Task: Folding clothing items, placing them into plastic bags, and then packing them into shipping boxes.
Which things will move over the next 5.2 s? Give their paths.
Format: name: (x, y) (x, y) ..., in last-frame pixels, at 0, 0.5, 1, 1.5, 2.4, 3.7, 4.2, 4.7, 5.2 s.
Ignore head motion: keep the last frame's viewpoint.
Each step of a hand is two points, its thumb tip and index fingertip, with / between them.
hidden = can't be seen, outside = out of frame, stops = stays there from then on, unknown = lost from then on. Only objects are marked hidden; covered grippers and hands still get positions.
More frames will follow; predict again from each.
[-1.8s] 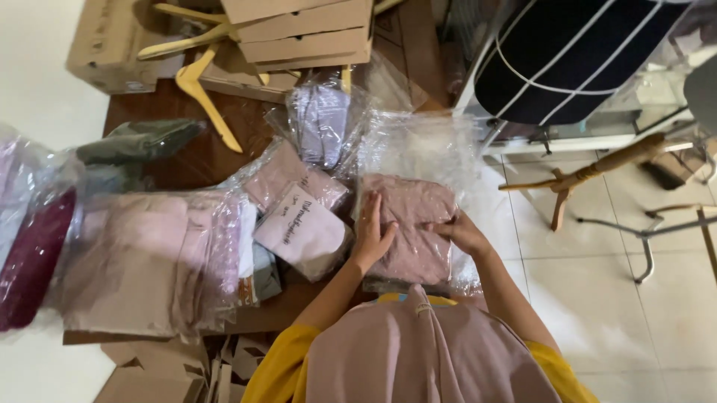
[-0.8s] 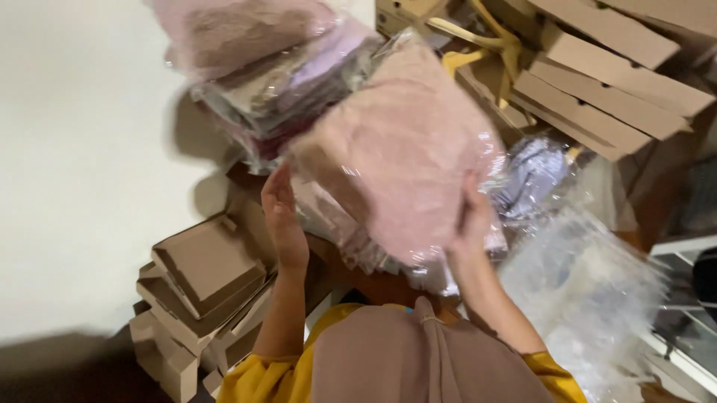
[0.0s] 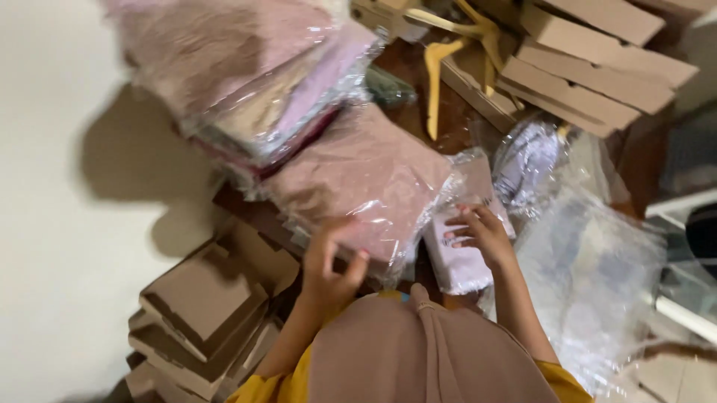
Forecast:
clear plastic bag: hidden (591, 291) (569, 284) (575, 284) (518, 266) (528, 240) (558, 230) (568, 279) (568, 282)
left hand: (359, 250)/(341, 218) (478, 317)/(497, 313) (531, 355)/(552, 348) (528, 349)/(544, 337) (476, 241)/(482, 217) (515, 220)/(519, 220) (517, 253)/(521, 244) (504, 304)/(505, 299) (501, 309)/(510, 297)
right hand: (466, 209)/(458, 209) (513, 313)/(539, 297) (519, 314)/(526, 307) (556, 295)/(555, 303) (596, 274)/(600, 261) (491, 304)/(484, 317) (590, 281)/(596, 270) (577, 296)/(610, 285) (515, 299)/(528, 281)

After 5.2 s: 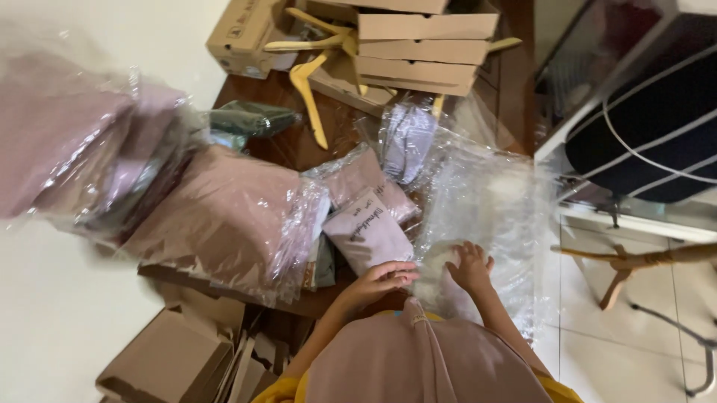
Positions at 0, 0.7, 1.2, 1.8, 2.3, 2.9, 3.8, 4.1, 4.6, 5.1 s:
brown cardboard mailer box: (170, 349) (170, 349) (170, 349) (170, 349) (170, 349) (170, 349) (170, 349) (170, 349) (211, 324) (198, 320)
left hand: (404, 280)/(414, 266) (316, 317)/(334, 277) (179, 341)/(201, 297) (164, 340)/(185, 304) (185, 342)/(205, 306) (273, 395)/(291, 354) (287, 401)/(280, 370) (222, 359)/(210, 349) (210, 376)/(191, 385) (200, 360)/(188, 375)
right hand: (447, 267)/(454, 246) (384, 264)/(375, 246) (283, 248)/(270, 239) (232, 283)/(209, 257) (238, 285)/(214, 260) (337, 319)/(327, 301) (358, 359)/(345, 345) (331, 350)/(321, 337) (328, 351)/(318, 342) (329, 346)/(314, 339)

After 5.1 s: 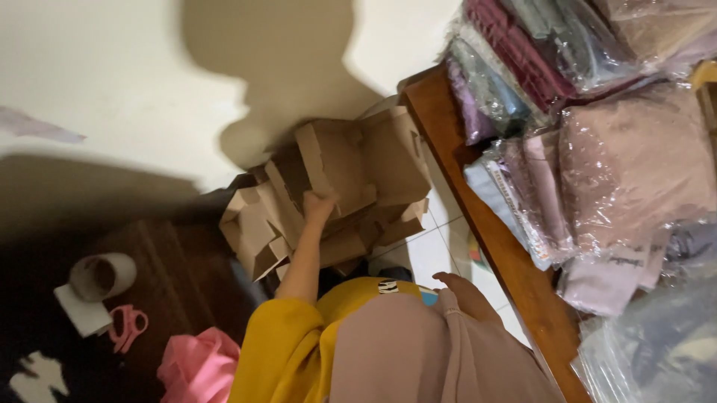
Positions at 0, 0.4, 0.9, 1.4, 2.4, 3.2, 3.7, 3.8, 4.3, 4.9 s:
dusty pink dotted garment in plastic bag: (639, 168) (639, 168) (639, 168) (639, 168) (639, 168) (639, 168) (601, 167) (601, 169) (709, 351) (585, 348)
brown cardboard mailer box: (361, 162) (357, 167) (308, 220) (364, 217) (675, 347) (706, 370) stops
left hand: (337, 193)/(315, 192) (318, 210)/(294, 202) (264, 290)/(254, 253) (312, 281)/(305, 252) (544, 363)/(529, 348) (530, 278)/(545, 265) (483, 148)/(469, 118) (489, 150)/(477, 130) (627, 318)/(636, 295) (570, 347)/(568, 334)
right hand: (444, 293)/(433, 273) (401, 250)/(406, 236) (421, 203)/(411, 199) (489, 255)/(479, 255) (710, 375)/outside (654, 271)/(665, 253) (645, 190)/(668, 182) (653, 196)/(678, 188) outside (616, 386)/outside

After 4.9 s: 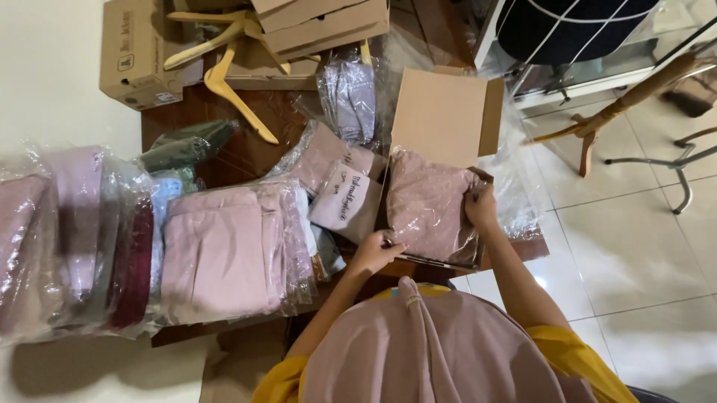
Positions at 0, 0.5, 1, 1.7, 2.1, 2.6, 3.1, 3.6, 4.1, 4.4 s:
dusty pink dotted garment in plastic bag: (431, 209) (461, 207) (473, 194) (477, 207) stops
brown cardboard mailer box: (443, 157) (459, 160) (467, 152) (466, 153) (462, 154) (466, 168) (464, 192) (471, 206) (475, 195) (468, 185)
left hand: (405, 245)/(400, 238) (433, 252)/(435, 250) (438, 243)/(425, 243) (424, 143)/(411, 139) (417, 140)/(407, 145) (416, 160)/(412, 172) (412, 177)/(410, 167) (425, 199)/(418, 171) (455, 264)/(421, 197) (446, 229)/(433, 208)
right hand: (468, 191)/(484, 183) (452, 199)/(458, 175) (446, 199)/(465, 170) (508, 127)/(512, 130) (519, 136)/(515, 137) (515, 158)/(520, 146) (510, 169)/(512, 163) (515, 179)/(514, 176) (534, 185)/(528, 157) (534, 207)/(519, 170)

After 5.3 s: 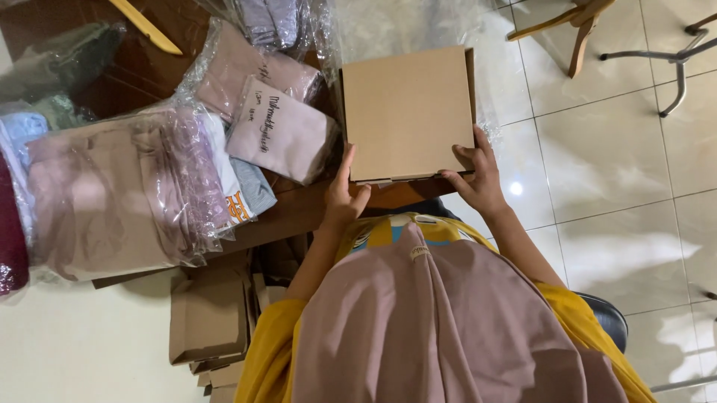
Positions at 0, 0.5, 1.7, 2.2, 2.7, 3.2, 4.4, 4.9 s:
brown cardboard mailer box: (407, 115) (406, 116) (408, 121) (404, 128) (398, 131) (404, 131) (407, 135) (398, 138)
left hand: (365, 184)/(353, 146) (353, 182)/(351, 148) (370, 179)/(342, 147) (376, 182)/(368, 157) (378, 151)/(357, 132) (381, 134)/(341, 117) (376, 137)/(356, 105) (357, 172)/(350, 155)
right hand: (442, 172)/(458, 149) (437, 175)/(456, 150) (430, 178)/(415, 172) (415, 142)/(429, 113) (406, 143)/(431, 106) (424, 101)/(471, 70) (447, 141)/(468, 119) (448, 154)/(457, 116)

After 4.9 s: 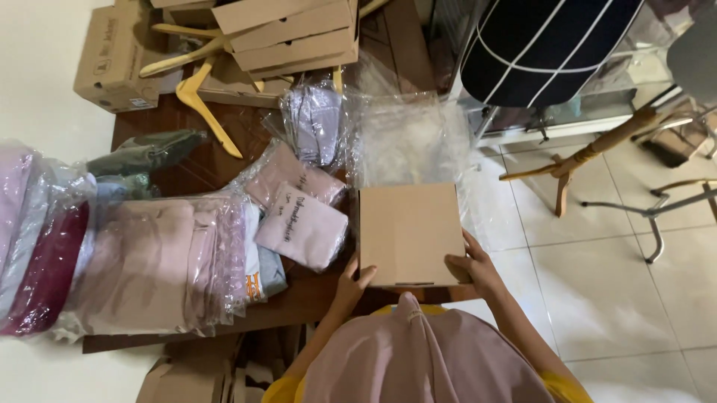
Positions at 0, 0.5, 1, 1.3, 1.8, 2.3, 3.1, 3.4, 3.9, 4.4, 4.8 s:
brown cardboard mailer box: (411, 234) (407, 149) (392, 119) (387, 120) (267, 301) stops
brown cardboard mailer box: (179, 378) (179, 378) (179, 378) (179, 378) (179, 378) outside outside outside outside outside outside
left hand: (372, 265)/(367, 250) (372, 200)/(354, 177) (366, 172)/(352, 155) (362, 173)/(348, 161) (296, 307)/(286, 289) outside outside outside outside outside outside
right hand: (451, 257)/(458, 227) (456, 187)/(464, 157) (441, 156)/(444, 139) (438, 147)/(436, 133) (329, 287)/(314, 279) (332, 276)/(315, 273) (381, 329)/(368, 309) (364, 339)/(356, 319) (318, 357)/(319, 345) (201, 360)/(204, 375) outside/(133, 392)

